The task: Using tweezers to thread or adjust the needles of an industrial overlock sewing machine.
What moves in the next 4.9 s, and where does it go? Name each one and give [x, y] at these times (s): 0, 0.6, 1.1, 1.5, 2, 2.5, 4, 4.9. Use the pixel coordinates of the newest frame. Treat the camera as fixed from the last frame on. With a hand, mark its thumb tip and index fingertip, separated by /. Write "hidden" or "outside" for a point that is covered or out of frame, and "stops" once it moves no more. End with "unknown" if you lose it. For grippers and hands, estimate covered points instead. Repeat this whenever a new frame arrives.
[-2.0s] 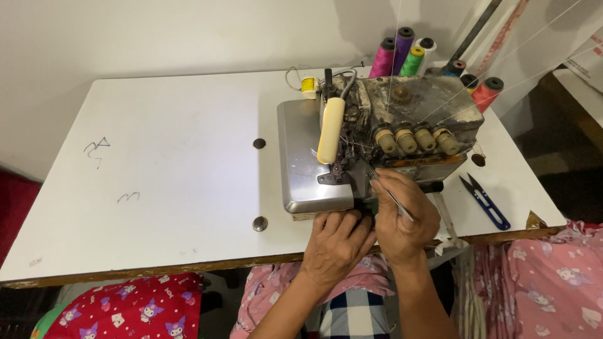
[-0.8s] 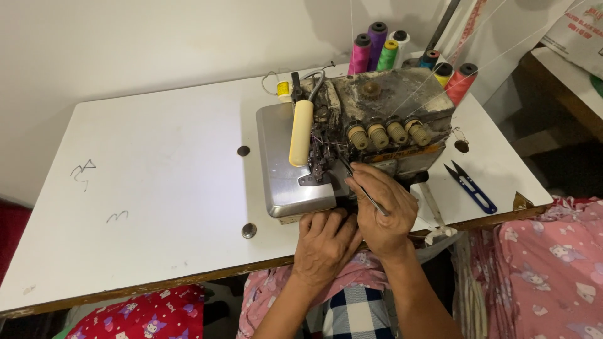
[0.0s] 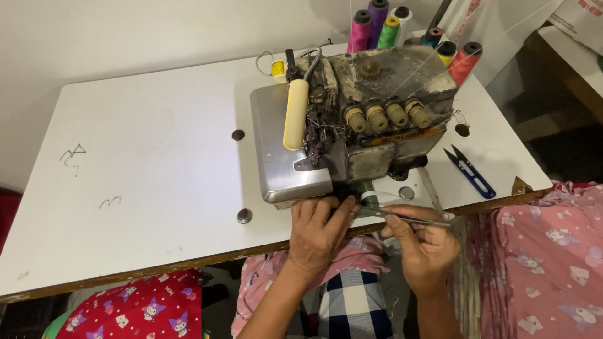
metal tweezers: [407, 218] [392, 191] [368, 171] [372, 169] [370, 171] [367, 177] [363, 176] [395, 202]
left hand: [357, 208]/[351, 196] [355, 206]/[359, 191] [347, 209]/[352, 200] [347, 210]/[351, 199] [347, 210]/[350, 200] [342, 210]/[347, 200] [334, 212]/[339, 205] [343, 210]/[346, 197]
right hand: [390, 216]/[391, 210] [380, 187]/[384, 182] [354, 164]/[359, 159] [358, 159]/[360, 157] [356, 163]/[359, 159] [356, 170]/[358, 166] [352, 162]/[356, 162] [381, 190]/[382, 187]

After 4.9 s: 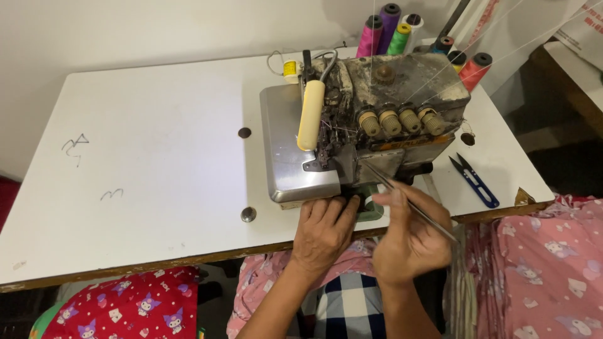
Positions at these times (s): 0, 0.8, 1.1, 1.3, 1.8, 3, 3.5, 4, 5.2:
metal tweezers: [410, 203] [374, 181] [397, 206] [408, 219] [419, 228] [425, 248] [416, 245] [369, 189] [301, 175]
left hand: [353, 210]/[357, 197] [349, 210]/[355, 203] [350, 209]/[353, 199] [351, 209]/[353, 197] [368, 224]/[359, 217] [360, 235]/[352, 210] [325, 288]/[323, 274] [297, 245]/[290, 239] [279, 213]/[267, 204]
right hand: [396, 190]/[397, 188] [362, 172]/[368, 178] [375, 195]/[386, 194] [385, 207]/[394, 204] [408, 220]/[404, 219] [407, 239]/[401, 235] [398, 237]/[404, 227] [358, 184]/[364, 181] [293, 170]/[293, 164]

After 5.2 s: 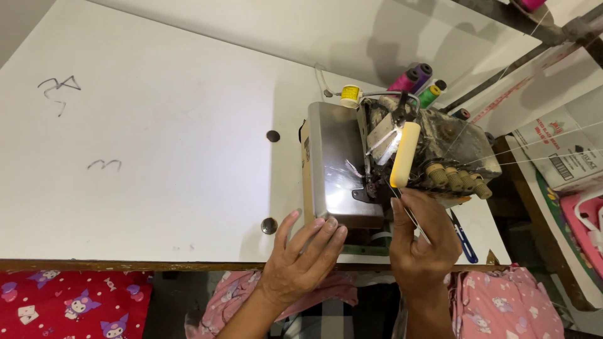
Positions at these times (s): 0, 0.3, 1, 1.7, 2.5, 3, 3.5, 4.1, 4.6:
metal tweezers: [409, 213] [397, 204] [402, 213] [412, 221] [442, 322] [490, 252] [497, 253] [436, 233] [425, 222]
left hand: [341, 240]/[345, 229] [338, 241]/[342, 230] [332, 239]/[340, 230] [330, 241]/[340, 230] [364, 298]/[354, 291] unknown
right hand: [396, 204]/[403, 199] [387, 197]/[393, 190] [391, 204]/[395, 198] [398, 216]/[402, 210] [419, 295]/[428, 290] [489, 253]/[492, 246] [488, 251]/[492, 246] [425, 233]/[432, 229] [423, 222]/[424, 218]

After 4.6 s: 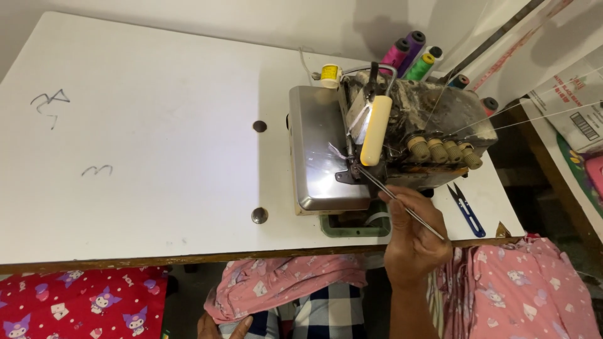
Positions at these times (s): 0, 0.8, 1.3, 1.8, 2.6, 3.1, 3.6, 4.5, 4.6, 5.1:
metal tweezers: [402, 204] [397, 199] [413, 203] [524, 278] [445, 221] [443, 214] [450, 216] [432, 198] [428, 194] [428, 193]
left hand: [250, 316]/[210, 293] [247, 313]/[214, 303] [252, 315]/[220, 307] [301, 288]/[292, 272] [339, 206]/[340, 192] [343, 205]/[344, 191] [342, 205]/[342, 191] [336, 208]/[334, 191] [336, 208]/[335, 191] [341, 209]/[341, 191]
right hand: [400, 204]/[401, 200] [390, 191]/[413, 204] [401, 193]/[418, 201] [507, 258]/[504, 237] [431, 214]/[445, 203] [428, 210]/[445, 204] [435, 207]/[445, 200] [422, 185]/[424, 182] [419, 185]/[423, 181] [416, 181]/[423, 177]

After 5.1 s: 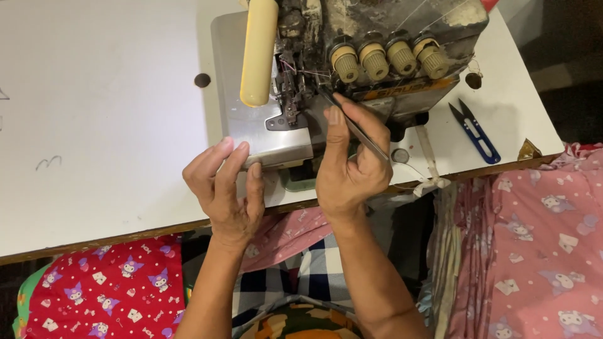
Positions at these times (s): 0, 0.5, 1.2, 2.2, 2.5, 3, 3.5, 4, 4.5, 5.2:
metal tweezers: [356, 127] [348, 126] [321, 125] [320, 111] [322, 115] [335, 128] [351, 132] [357, 155] [349, 148] [351, 142]
left hand: [256, 166]/[246, 145] [245, 167]/[230, 149] [235, 171]/[220, 150] [231, 167]/[222, 151] [231, 166]/[221, 151] [233, 167]/[223, 152] [245, 169]/[231, 148] [251, 169]/[241, 149] [256, 170]/[244, 148] unknown
right hand: [337, 112]/[345, 106] [328, 112]/[333, 107] [299, 107]/[311, 104] [301, 99]/[309, 95] [301, 102]/[307, 98] [316, 110]/[325, 107] [332, 113]/[338, 110] [344, 138]/[349, 133] [336, 134]/[339, 129] [339, 131]/[342, 127]

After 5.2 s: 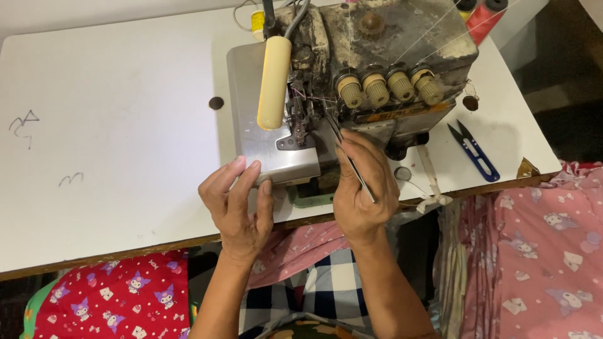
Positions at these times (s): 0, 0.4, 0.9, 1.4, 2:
metal tweezers: [351, 159] [352, 157] [357, 150] [387, 182] [383, 217]
right hand: [340, 149]/[342, 146] [340, 147]/[342, 143] [342, 142]/[344, 137] [368, 174]/[374, 169] [364, 222]/[371, 238]

